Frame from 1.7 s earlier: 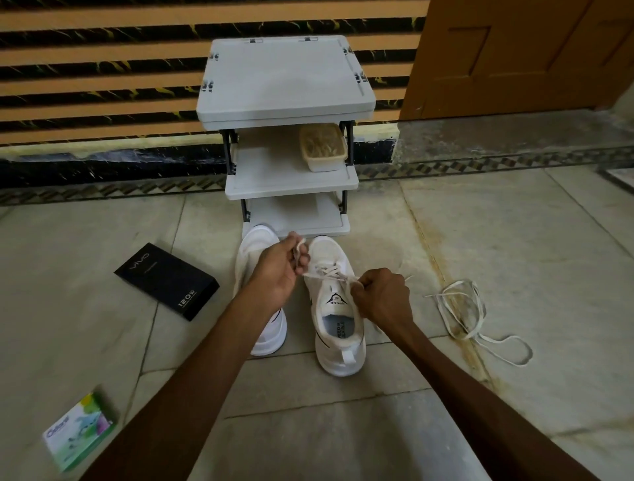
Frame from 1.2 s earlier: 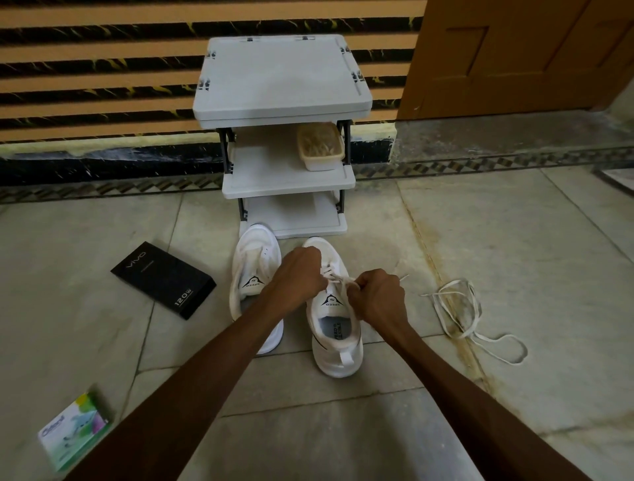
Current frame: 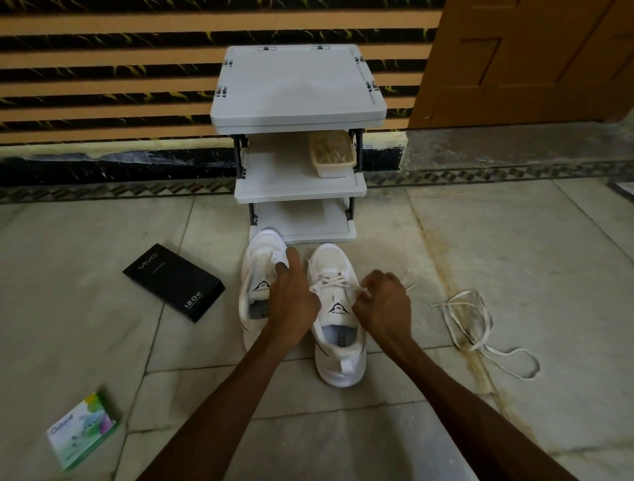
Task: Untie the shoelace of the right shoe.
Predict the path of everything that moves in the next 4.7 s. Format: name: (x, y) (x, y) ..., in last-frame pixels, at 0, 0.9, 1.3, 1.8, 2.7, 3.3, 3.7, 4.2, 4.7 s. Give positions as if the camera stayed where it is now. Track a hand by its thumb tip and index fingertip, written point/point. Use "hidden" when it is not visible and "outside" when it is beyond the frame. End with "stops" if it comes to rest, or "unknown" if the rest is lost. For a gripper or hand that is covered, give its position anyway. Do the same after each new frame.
white shoelace: (335, 283) (332, 275) (341, 271) (327, 278) (328, 276) (343, 272) (347, 272) (345, 269) (342, 275)
left hand: (313, 290)/(294, 250) (320, 286)/(308, 268) (318, 287)/(307, 272) (318, 287)/(307, 272) (316, 287)/(305, 275) (325, 290)/(333, 271) (327, 277)/(335, 270) (328, 248)/(337, 249) (337, 281)/(334, 286)
right hand: (360, 296)/(363, 287) (337, 288)/(338, 258) (356, 260)/(353, 253) (330, 282)/(331, 278) (328, 276)/(333, 275) (341, 282)/(351, 288) (353, 284)/(361, 302) (347, 290)/(349, 302) (343, 296)/(346, 297)

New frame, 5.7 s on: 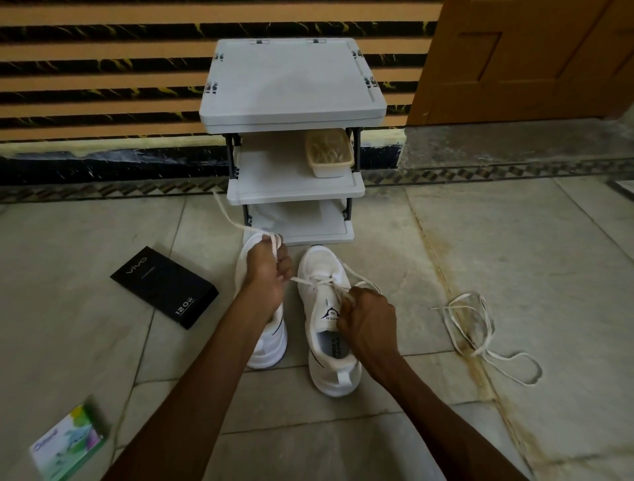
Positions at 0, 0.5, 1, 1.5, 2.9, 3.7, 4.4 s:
white shoelace: (305, 278) (323, 278) (322, 280) (343, 284) (346, 261) (352, 255) (348, 283)
left hand: (275, 241)/(280, 247) (324, 291)/(313, 273) (306, 291)/(303, 277) (307, 292)/(298, 277) (310, 294)/(299, 279) (310, 293)/(308, 278) (333, 284)/(333, 281)
right hand: (346, 298)/(349, 301) (336, 314)/(340, 275) (334, 315)/(323, 276) (354, 297)/(358, 283) (363, 216)/(362, 209) (360, 200)/(347, 205) (358, 301)/(356, 303)

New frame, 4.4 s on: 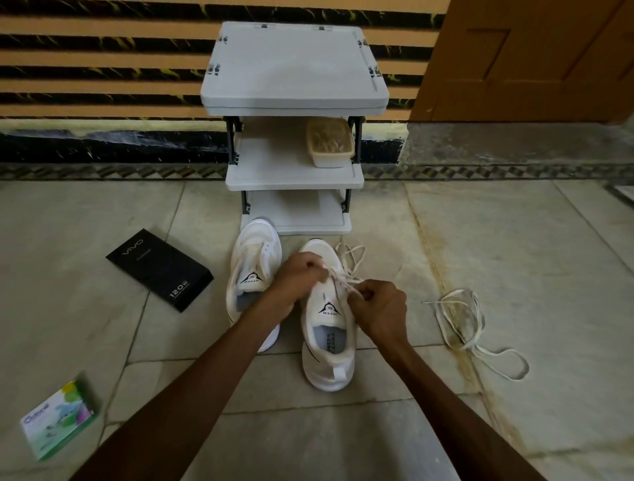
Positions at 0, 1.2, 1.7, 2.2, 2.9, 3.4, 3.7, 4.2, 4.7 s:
white shoelace: (343, 274) (331, 264) (342, 270) (338, 274) (328, 269) (319, 267) (322, 268) (337, 267) (328, 265)
left hand: (328, 274)/(328, 271) (300, 226)/(301, 219) (322, 258)/(332, 263) (324, 277)/(309, 268) (298, 235)/(306, 243) (290, 255)/(265, 226) (323, 292)/(317, 295) (315, 308)/(313, 293) (319, 285)/(313, 286)
right hand: (352, 291)/(350, 294) (352, 297)/(350, 297) (354, 297)/(351, 297) (348, 297)/(346, 297) (355, 300)/(352, 300) (337, 303)/(335, 270) (329, 302)/(327, 276) (347, 293)/(348, 277) (327, 271)/(330, 270)

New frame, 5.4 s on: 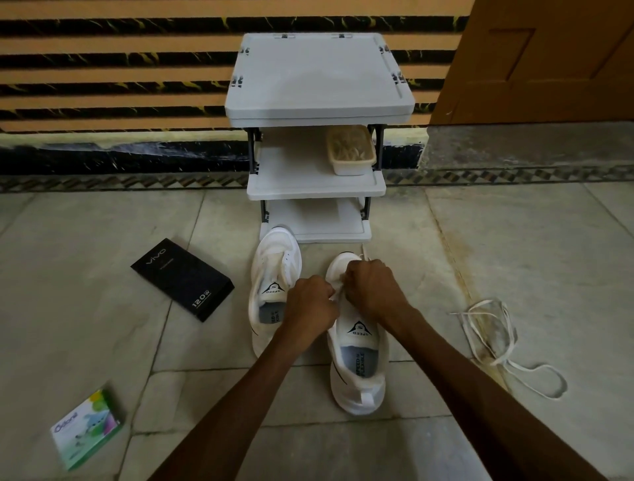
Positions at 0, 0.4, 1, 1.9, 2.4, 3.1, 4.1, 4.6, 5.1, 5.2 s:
white shoelace: (351, 276) (365, 273) (347, 281) (341, 277) (365, 270) (345, 281) (371, 279) (363, 273) (362, 278) (370, 281)
left hand: (335, 296)/(334, 296) (333, 304)/(329, 297) (331, 302)/(333, 297) (331, 304)/(330, 309) (331, 306)/(334, 293) (338, 296)/(331, 282) (333, 309)/(338, 287) (346, 311)/(351, 275) stops
right hand: (346, 275)/(349, 280) (384, 258)/(381, 250) (346, 294)/(346, 289) (343, 288)/(350, 288) (379, 231)/(371, 228) (347, 295)/(353, 292) (387, 296)/(378, 280) (383, 287)/(373, 275) (378, 291)/(375, 294) (382, 285)/(375, 286)

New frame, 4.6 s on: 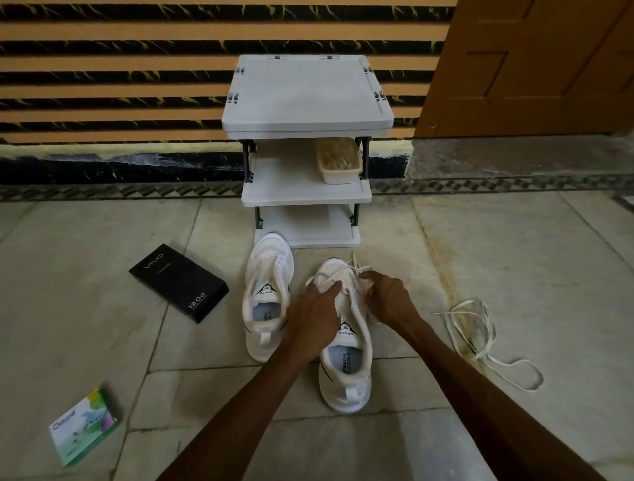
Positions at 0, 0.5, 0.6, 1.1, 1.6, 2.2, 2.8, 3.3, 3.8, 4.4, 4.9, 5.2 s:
white shoelace: (352, 275) (351, 279) (357, 282) (364, 239) (359, 286) (363, 264) (350, 278) (344, 276) (357, 257) (351, 280) (370, 243) (380, 277)
right hand: (370, 288)/(360, 276) (365, 292)/(363, 295) (368, 284)/(362, 285) (383, 189)/(395, 160) (364, 292)/(361, 297) (364, 241)/(364, 246) (361, 261)/(362, 272) (347, 286)/(353, 296) (370, 248)/(354, 258) (344, 285)/(364, 303) (371, 241)/(368, 249) (386, 267)/(381, 285)

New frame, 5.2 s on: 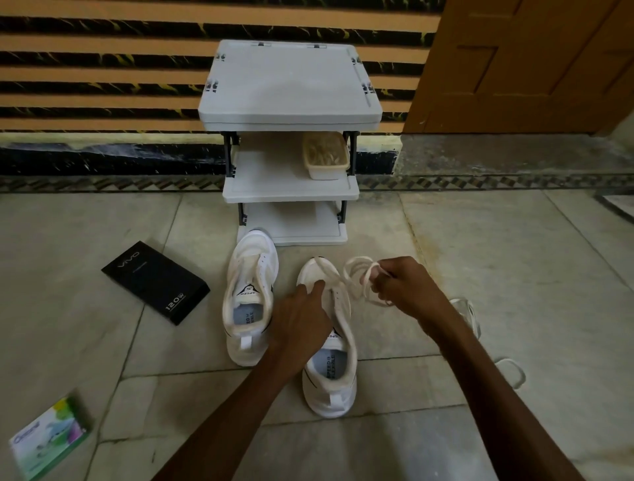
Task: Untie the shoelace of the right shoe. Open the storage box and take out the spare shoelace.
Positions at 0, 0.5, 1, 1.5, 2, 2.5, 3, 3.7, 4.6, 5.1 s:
white right sneaker: (328, 336) (327, 335) (327, 336) (327, 336) (327, 336) (327, 336) (327, 336) (326, 336) (311, 293) (314, 289)
white shoelace: (366, 280) (398, 276) (404, 242) (392, 288) (369, 307) (416, 286) (463, 322) (459, 326) (459, 326) hidden
left hand: (320, 311)/(321, 278) (326, 279)/(329, 263) (361, 302)/(381, 306) (379, 258)/(387, 269) (371, 244)/(380, 256) (359, 273)/(359, 276) (437, 324)/(437, 338) (303, 288)/(300, 284) (274, 302)/(271, 271) (286, 185)/(293, 175)
right hand: (372, 268)/(367, 286) (411, 261)/(405, 283) (424, 229)/(408, 242) (396, 300)/(382, 286) (362, 315)/(358, 312) (427, 291)/(429, 303) (481, 318)/(491, 332) (321, 341)/(334, 305) (283, 319)/(310, 266) (343, 176)/(344, 193)

